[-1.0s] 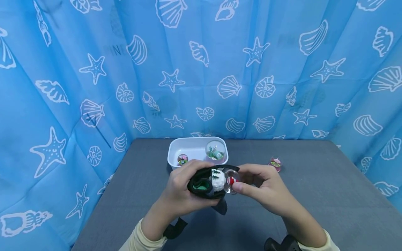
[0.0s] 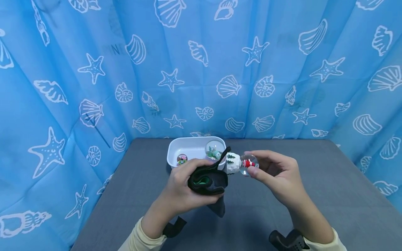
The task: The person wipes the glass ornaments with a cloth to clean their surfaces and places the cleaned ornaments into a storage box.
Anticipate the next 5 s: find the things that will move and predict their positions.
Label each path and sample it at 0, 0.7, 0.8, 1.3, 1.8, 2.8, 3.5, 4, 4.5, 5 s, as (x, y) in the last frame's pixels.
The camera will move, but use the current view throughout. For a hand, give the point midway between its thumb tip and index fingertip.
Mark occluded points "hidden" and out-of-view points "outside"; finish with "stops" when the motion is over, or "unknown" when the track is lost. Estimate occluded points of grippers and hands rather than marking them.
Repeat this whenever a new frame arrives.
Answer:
dark gray cleaning cloth: (209, 183) (209, 183) (210, 183) (208, 183) (199, 191) (186, 192) (184, 190) stops
white-based snow globe with red figure: (242, 164) (239, 160) (241, 158) (240, 156) (230, 151) (199, 154) (192, 156) stops
left hand: (221, 179) (222, 181) (223, 181) (221, 179) (208, 179) (192, 179) (189, 177) stops
right hand: (251, 162) (250, 159) (250, 158) (249, 155) (237, 151) (200, 153) (195, 156) stops

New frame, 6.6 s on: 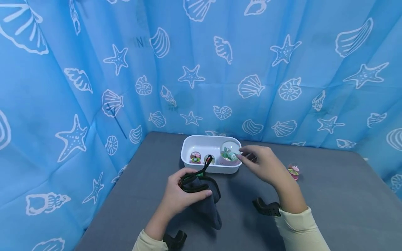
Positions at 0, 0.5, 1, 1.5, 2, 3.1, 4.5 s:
dark gray cleaning cloth: (202, 192) (203, 193) (203, 194) (204, 195) (207, 196) stops
pink-based snow globe: (293, 172) (293, 172) (293, 172) (292, 172) (294, 171) (275, 155) (223, 189)
left hand: (208, 181) (210, 182) (210, 182) (211, 183) (214, 185) (216, 186) (218, 189)
right hand: (243, 156) (278, 155) (301, 168) (299, 174) (297, 175) (279, 159) (229, 190)

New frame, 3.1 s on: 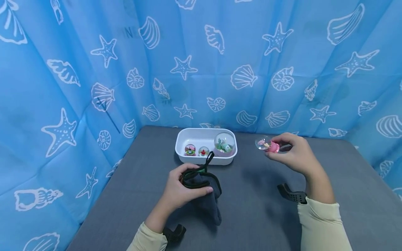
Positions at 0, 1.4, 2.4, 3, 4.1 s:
pink-based snow globe: (268, 145) (216, 180) (211, 179) stops
right hand: (272, 150) (222, 181) (217, 180) (218, 177) (217, 173)

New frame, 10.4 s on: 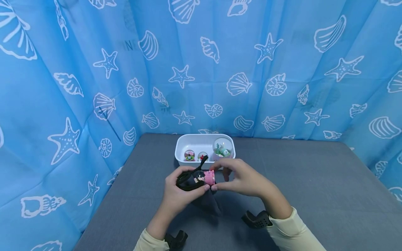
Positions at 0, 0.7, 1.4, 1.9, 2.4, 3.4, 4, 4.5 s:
pink-based snow globe: (205, 178) (206, 178) (207, 178) (213, 176) (219, 166) (218, 176) (218, 178) (214, 179)
right hand: (214, 180) (215, 176) (215, 179) (219, 176) (221, 166) (218, 177) (217, 178) (214, 180)

